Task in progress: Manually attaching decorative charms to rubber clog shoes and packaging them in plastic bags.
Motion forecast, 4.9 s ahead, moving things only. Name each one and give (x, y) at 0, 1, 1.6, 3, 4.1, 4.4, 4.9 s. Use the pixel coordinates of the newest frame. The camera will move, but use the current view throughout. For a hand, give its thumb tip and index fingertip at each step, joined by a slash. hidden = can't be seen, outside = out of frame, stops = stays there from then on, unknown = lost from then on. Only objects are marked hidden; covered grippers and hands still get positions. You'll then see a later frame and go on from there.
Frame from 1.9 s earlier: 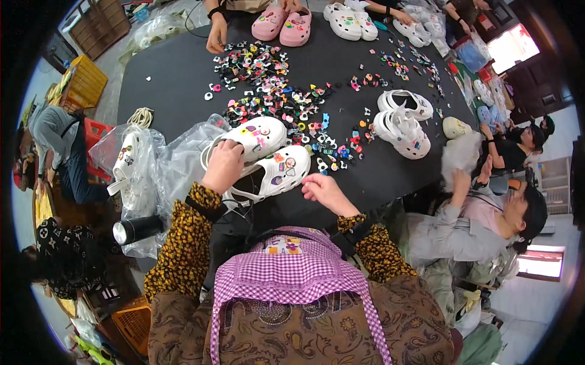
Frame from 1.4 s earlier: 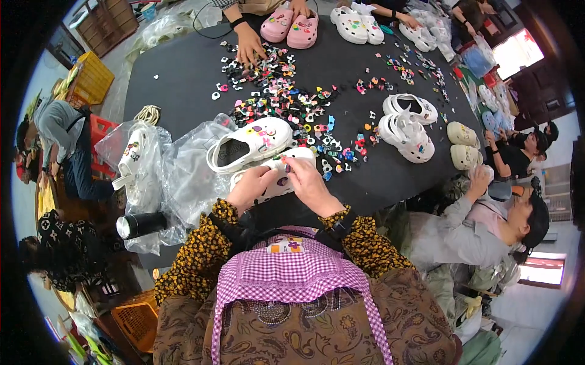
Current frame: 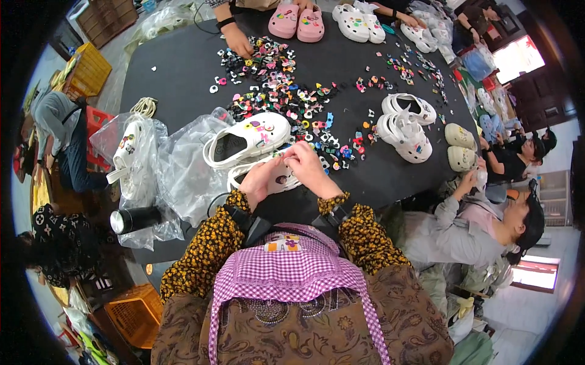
white clog with yellow flower charm: (250, 140) (250, 140) (250, 140) (250, 140) (254, 140) (255, 133) (262, 141)
purple oval charm: (256, 124) (256, 124) (256, 124) (256, 124) (256, 124) (256, 124) (271, 129)
left hand: (277, 158)/(285, 160) (275, 160)/(280, 161) (277, 161)/(283, 160) (264, 162)/(268, 168) (255, 146)/(252, 152) (256, 140)/(252, 140) (265, 151)/(261, 146)
right hand: (289, 161)/(288, 157) (286, 162)/(286, 158) (281, 151)/(286, 149) (321, 131)/(326, 133) (273, 134)/(268, 129) (280, 130)/(275, 123) (284, 138)/(280, 130)

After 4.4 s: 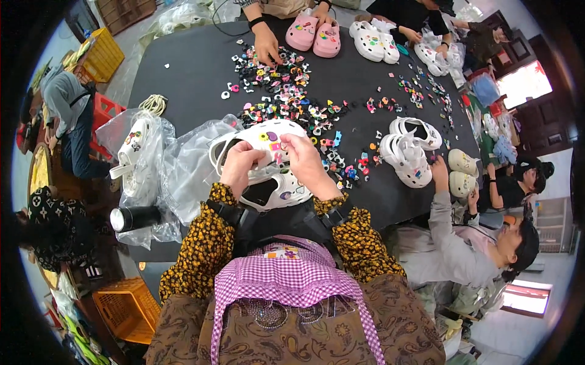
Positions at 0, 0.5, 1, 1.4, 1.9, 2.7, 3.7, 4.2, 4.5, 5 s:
white clog with yellow flower charm: (263, 146) (271, 156) (272, 156) (274, 157) (275, 157) (271, 159) (275, 160) (272, 155) (270, 149) (269, 151)
purple oval charm: (272, 136) (283, 148) (286, 151) (287, 152) (289, 153) (292, 154) hidden hidden hidden hidden
round orange-rimmed charm: hidden hidden hidden hidden hidden (306, 155) (298, 150) (294, 147) stops
left hand: (263, 153)/(259, 152) (272, 167)/(269, 162) (277, 173)/(274, 164) (275, 171)/(272, 164) (279, 170)/(276, 164) (281, 171)/(280, 160) (287, 179)/(287, 168) (274, 160)/(275, 158) (267, 154)/(268, 156) (261, 154)/(262, 156)
right hand: (288, 146)/(284, 139) (293, 156)/(289, 148) (289, 167)/(285, 156) (284, 170)/(281, 158) (282, 168)/(280, 156) (302, 138)/(300, 130) (288, 146)/(288, 140) (322, 133)/(320, 129) (296, 161)/(298, 154) (283, 172)/(283, 158)

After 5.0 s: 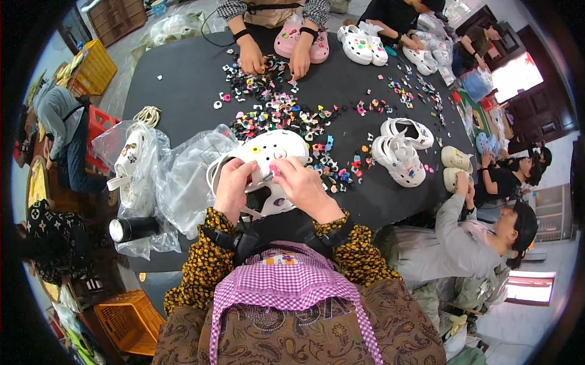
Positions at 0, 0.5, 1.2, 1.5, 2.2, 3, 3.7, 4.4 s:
white clog with yellow flower charm: (261, 158) (262, 156) (263, 162) (263, 162) (250, 159) (239, 164) stops
left hand: (254, 162)/(255, 163) (258, 160)/(259, 162) (255, 166)/(258, 168) (253, 166)/(257, 167) (241, 158)/(244, 163) (234, 166)/(237, 168) (241, 176)/(243, 178) (242, 179)/(237, 174)
right hand: (277, 178)/(275, 165) (273, 170)/(279, 165) (260, 172)/(273, 174) (258, 170)/(273, 175) (332, 145)/(327, 159) (344, 157)/(332, 159) (311, 163)/(307, 162) (316, 173)/(312, 170)

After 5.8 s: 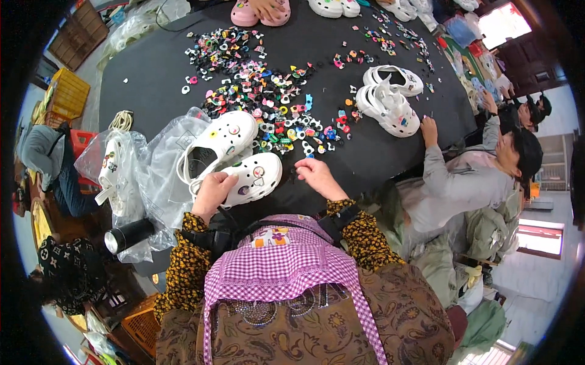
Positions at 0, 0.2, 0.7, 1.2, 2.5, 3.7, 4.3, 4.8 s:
round red-rimmed charm: (259, 172) (259, 172) (259, 172) (259, 172) (259, 172) (241, 177) hidden hidden
left hand: (235, 176)/(231, 190) (233, 176)/(232, 188) (225, 172)/(228, 182) (240, 178)/(240, 188) (245, 175)/(251, 172) stops
right hand: (299, 169)/(296, 166) (312, 168)/(311, 169) (292, 166)/(289, 161) (323, 152)/(323, 148) (267, 162)/(269, 160) (268, 174)/(263, 168) (268, 178)/(266, 175) (274, 179)/(274, 176)

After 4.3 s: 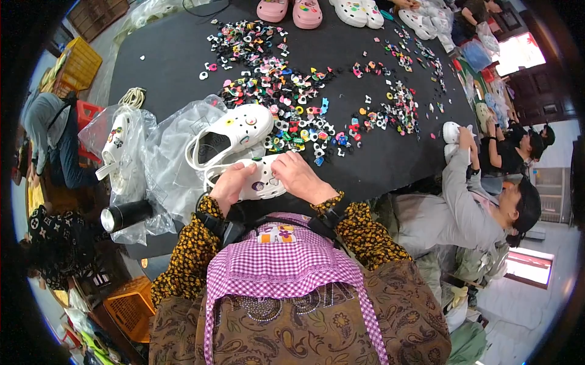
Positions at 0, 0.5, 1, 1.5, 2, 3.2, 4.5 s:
round red-rimmed charm: hidden hidden (294, 160) (278, 159) (279, 159) (275, 162) (273, 165)
right hand: (278, 175)/(277, 171) (285, 176)/(285, 173) (295, 161)/(298, 157) (280, 159)/(280, 155) (284, 161)/(282, 157) (284, 162)/(280, 158) (288, 159)/(281, 156)

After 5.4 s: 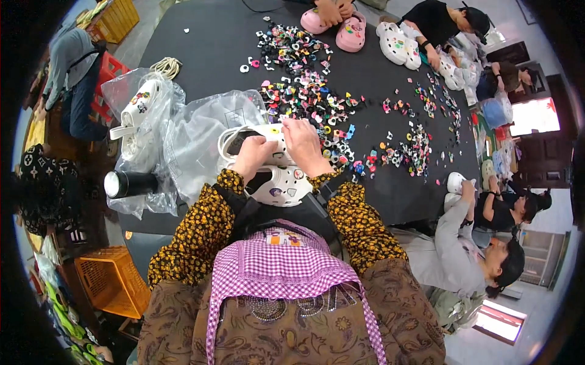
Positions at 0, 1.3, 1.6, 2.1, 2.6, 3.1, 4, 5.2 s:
left hand: (277, 143)/(276, 150) (281, 154)/(279, 159) (282, 155)/(280, 158) (282, 154)/(280, 159) (282, 157)/(279, 161) (282, 160)/(277, 167) (282, 160)/(281, 164) (246, 149)/(248, 146)
right hand: (286, 129)/(286, 124) (300, 139)/(298, 137) (303, 136)/(301, 135) (302, 139)/(301, 138) (307, 158)/(296, 147) (301, 159)/(296, 152) (307, 151)/(296, 147) (289, 162)/(286, 154)

